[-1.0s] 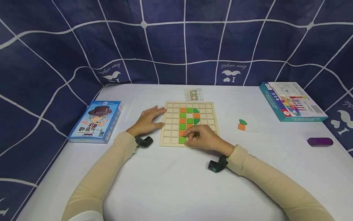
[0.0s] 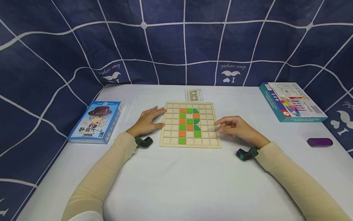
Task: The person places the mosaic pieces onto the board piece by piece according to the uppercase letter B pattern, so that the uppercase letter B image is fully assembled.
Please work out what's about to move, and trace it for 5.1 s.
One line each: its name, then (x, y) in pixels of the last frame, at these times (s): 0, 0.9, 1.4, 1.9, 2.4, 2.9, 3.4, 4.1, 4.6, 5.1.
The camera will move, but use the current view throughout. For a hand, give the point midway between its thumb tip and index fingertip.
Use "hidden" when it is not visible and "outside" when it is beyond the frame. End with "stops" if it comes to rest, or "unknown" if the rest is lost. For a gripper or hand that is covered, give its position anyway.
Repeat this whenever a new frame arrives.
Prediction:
orange square mosaic tile: (241, 127) (241, 127) (242, 127) (239, 130) (239, 130) (237, 129) (228, 128) (205, 132) (194, 136) (190, 140)
right hand: (217, 129) (242, 122) (243, 125) (242, 128) (239, 131) (240, 130) (231, 130) (208, 134) (196, 139) (191, 142)

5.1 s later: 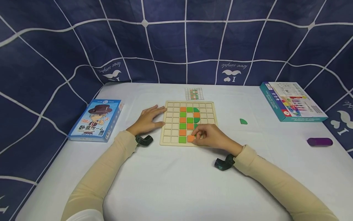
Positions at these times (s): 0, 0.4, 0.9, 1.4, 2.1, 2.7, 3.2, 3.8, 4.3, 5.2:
green quarter-circle mosaic tile: (243, 122) (243, 122) (243, 122) (243, 122) (243, 122) (243, 122) (243, 122) (244, 122) (229, 117) (206, 128)
right hand: (192, 141) (191, 142) (191, 142) (202, 128) (236, 112) (244, 115) (242, 120) (243, 119) (231, 114) (208, 127)

